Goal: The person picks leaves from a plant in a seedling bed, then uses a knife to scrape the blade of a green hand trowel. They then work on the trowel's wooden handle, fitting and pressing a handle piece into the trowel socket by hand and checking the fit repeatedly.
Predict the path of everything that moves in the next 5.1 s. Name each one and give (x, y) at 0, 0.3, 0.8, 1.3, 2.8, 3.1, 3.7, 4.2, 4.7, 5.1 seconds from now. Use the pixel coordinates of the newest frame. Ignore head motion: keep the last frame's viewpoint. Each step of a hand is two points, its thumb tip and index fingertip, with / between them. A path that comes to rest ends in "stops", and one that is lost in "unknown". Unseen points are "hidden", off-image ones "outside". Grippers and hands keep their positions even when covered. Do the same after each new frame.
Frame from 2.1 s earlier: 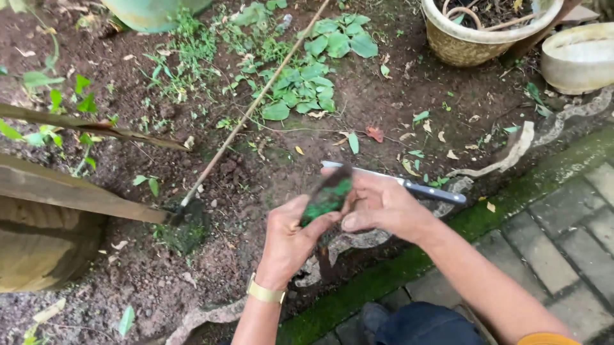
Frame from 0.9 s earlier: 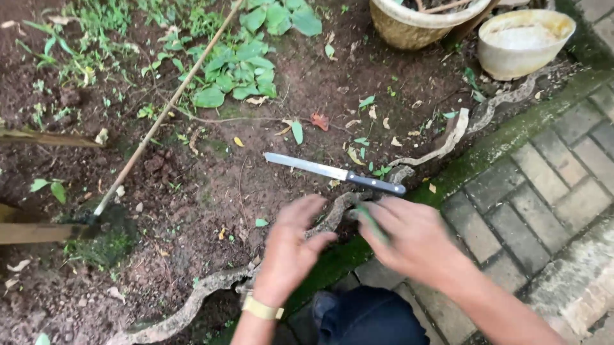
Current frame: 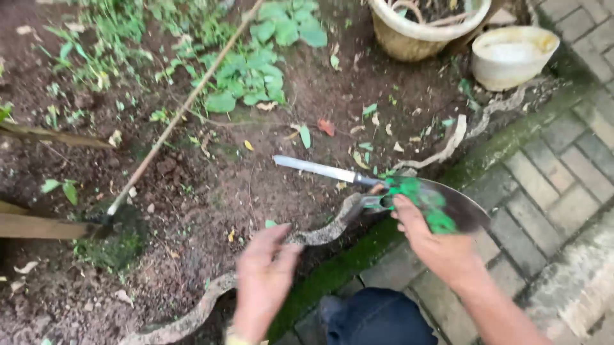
green trowel blade: (434, 204) (446, 188) (445, 196) (440, 199) (478, 200) (502, 211) (453, 196) (388, 212) (360, 241) (366, 251)
dark wooden trowel handle: (370, 202) (384, 201) (350, 222) (345, 229) (361, 250) (370, 267) (346, 246) (309, 221) (294, 221) (262, 262)
left hand: (299, 243)/(285, 221) (372, 211)/(364, 187) (349, 232)/(349, 210) (352, 236)/(346, 215) (375, 257)/(359, 235) (386, 277)/(380, 261) (361, 257)/(363, 251) (327, 224)/(329, 219) (311, 219)/(305, 210) (279, 251)/(273, 245)
right hand: (400, 202)/(395, 196) (419, 183)/(416, 180) (420, 195)/(417, 194) (409, 202)/(404, 199) (439, 209)/(434, 204) (458, 224)/(455, 215) (427, 200)/(423, 198) (400, 228)/(388, 225) (374, 245)/(369, 251) (382, 249)/(379, 258)

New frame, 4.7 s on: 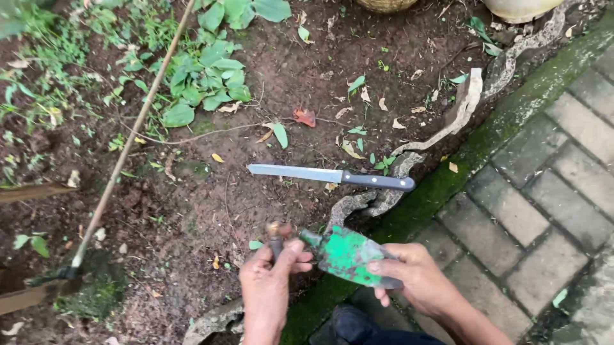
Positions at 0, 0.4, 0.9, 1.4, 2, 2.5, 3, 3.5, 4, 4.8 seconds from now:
green trowel blade: (357, 259) (367, 269) (349, 242) (387, 267) (325, 287) (316, 284) (291, 295) (309, 289) (314, 289) (339, 267)
dark wooden trowel handle: (276, 246) (244, 296) (262, 291) (247, 289) (262, 303) (267, 319) (273, 310) (277, 295) (289, 294) (341, 294)
long knife with black handle: (331, 175) (331, 175) (331, 175) (331, 175) (331, 175) (331, 175) (331, 175) (331, 175) (328, 179) (308, 227)
left hand: (294, 243)/(290, 230) (261, 283)/(258, 273) (277, 283)/(276, 277) (264, 282)/(266, 276) (280, 292)/(275, 279) (295, 315)/(284, 294) (292, 310)/(281, 288) (297, 296)/(293, 284) (306, 291)/(304, 285) (355, 290)/(353, 302)
right hand: (374, 265)/(370, 270) (384, 267)/(383, 275) (361, 249)/(359, 254) (398, 270)/(401, 274) (346, 288)/(351, 295) (329, 290)/(322, 287) (328, 294)/(319, 266) (322, 268)/(319, 256) (364, 193)/(364, 174) (347, 264)/(342, 261)

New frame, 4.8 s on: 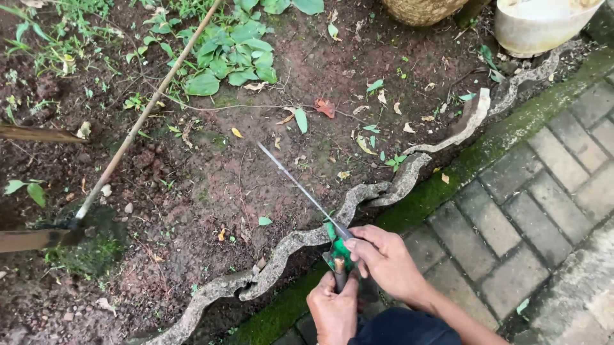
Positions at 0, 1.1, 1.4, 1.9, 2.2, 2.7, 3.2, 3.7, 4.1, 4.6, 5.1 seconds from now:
green trowel blade: (340, 251) (340, 251) (353, 249) (358, 246) (360, 248) (357, 251) (360, 258) (354, 270) (355, 278) (355, 276) (355, 264)
dark wooden trowel handle: (340, 276) (350, 277) (365, 281) (373, 279) (370, 274) (370, 285) (361, 284) (333, 271) (330, 270) (331, 270) (335, 266)
long knife with black handle: (319, 208) (318, 204) (330, 197) (331, 193) (332, 191) (329, 191) (331, 205) (331, 195) (336, 197) (337, 208) (340, 204)
left hand: (353, 273)/(351, 284) (360, 281)/(350, 256) (374, 286)/(355, 252) (382, 281)/(357, 249) (376, 279)/(358, 250) (390, 286)/(353, 250) (371, 280)/(355, 248) (348, 273)/(347, 277) (346, 277)/(348, 278) (347, 274)/(347, 277) (350, 272)/(351, 274)
right hand: (353, 246)/(346, 243) (350, 246)/(341, 228) (356, 240)/(366, 243) (364, 238)/(378, 243) (368, 237)/(382, 236) (363, 253)/(369, 250) (367, 246)/(382, 243) (369, 243)/(374, 231) (372, 236)/(377, 221) (371, 243)/(375, 230) (369, 248)/(372, 235)

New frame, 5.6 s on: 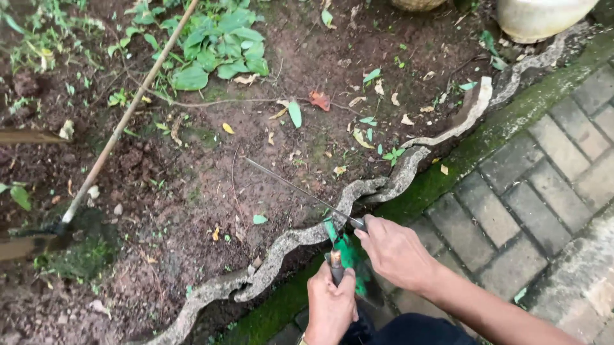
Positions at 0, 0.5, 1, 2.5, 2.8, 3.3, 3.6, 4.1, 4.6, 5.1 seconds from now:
green trowel blade: (355, 266) (351, 263) (347, 245) (365, 259) (327, 259) (198, 242) (198, 242) (242, 207) (280, 184) (158, 222)
dark wooden trowel handle: (337, 270) (339, 270) (345, 261) (302, 288) (310, 267) (278, 262) (281, 232) (334, 203) (294, 183) (203, 289)
long knife with black handle: (320, 201) (318, 206) (319, 203) (354, 148) stops
left hand: (351, 266)/(348, 273) (352, 268)/(351, 271) (357, 265)/(354, 267) (322, 291)/(314, 260) (314, 287)/(330, 277) (269, 222)/(275, 223) (257, 212)/(276, 208) (238, 209)/(238, 200) (278, 208)/(276, 186) (161, 226)/(200, 208)
right hand: (357, 238)/(362, 225) (354, 239)/(361, 228) (355, 239)/(363, 225) (389, 277)/(371, 254) (351, 271)/(326, 249) (268, 248)/(258, 233) (274, 247)/(264, 211) (333, 211)/(331, 199) (284, 198)/(284, 200) (201, 292)/(184, 262)

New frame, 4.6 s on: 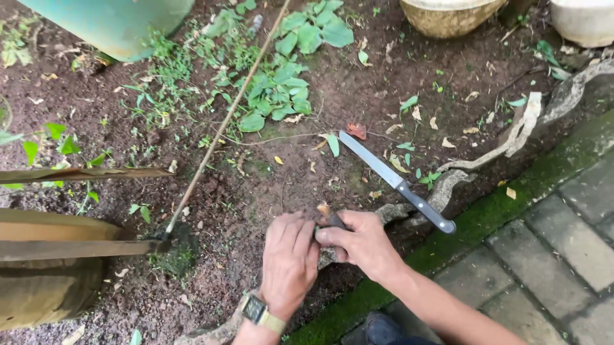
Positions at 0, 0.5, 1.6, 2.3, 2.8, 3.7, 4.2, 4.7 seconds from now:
green trowel blade: (312, 222) (218, 251) outside outside outside outside outside outside
dark wooden trowel handle: (332, 220) (240, 306) outside outside outside outside outside outside
left hand: (314, 243)/(311, 224) (223, 254)/(252, 241) outside/(78, 327) outside/(61, 327) outside/(99, 319) outside outside/(57, 323) outside/(73, 323)
right hand: (322, 234)/(323, 236) (240, 308)/(227, 283) outside outside outside outside outside outside

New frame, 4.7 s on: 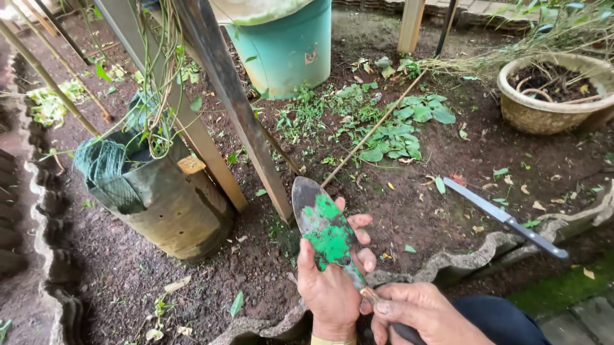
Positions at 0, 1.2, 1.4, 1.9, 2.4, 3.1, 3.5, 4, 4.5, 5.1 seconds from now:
green trowel blade: (321, 222) (334, 218) (331, 213) (372, 215) (374, 211) (320, 228) (326, 232) (326, 232) (323, 229) (313, 229)
dark wooden trowel handle: (397, 324) (401, 331) (408, 322) (412, 309) (411, 314) (391, 306) (379, 286) (378, 288) (393, 297) (402, 296)
left hand: (303, 237)/(336, 200) (345, 227)/(354, 202) (361, 235)/(351, 208) (385, 253)/(315, 212) (383, 253)/(323, 208) (344, 234)/(345, 214) (346, 232)/(351, 222) (357, 248)/(347, 226) (358, 246)/(347, 221) (354, 240)/(346, 218)
right hand: (381, 304)/(370, 313) (388, 315)/(376, 318) (392, 295)/(379, 302) (399, 281)/(388, 284) (397, 284)/(380, 292) (388, 318)/(380, 293) (384, 300)/(379, 271) (388, 304)/(379, 276) (381, 303)/(382, 282) (386, 306)/(387, 290)

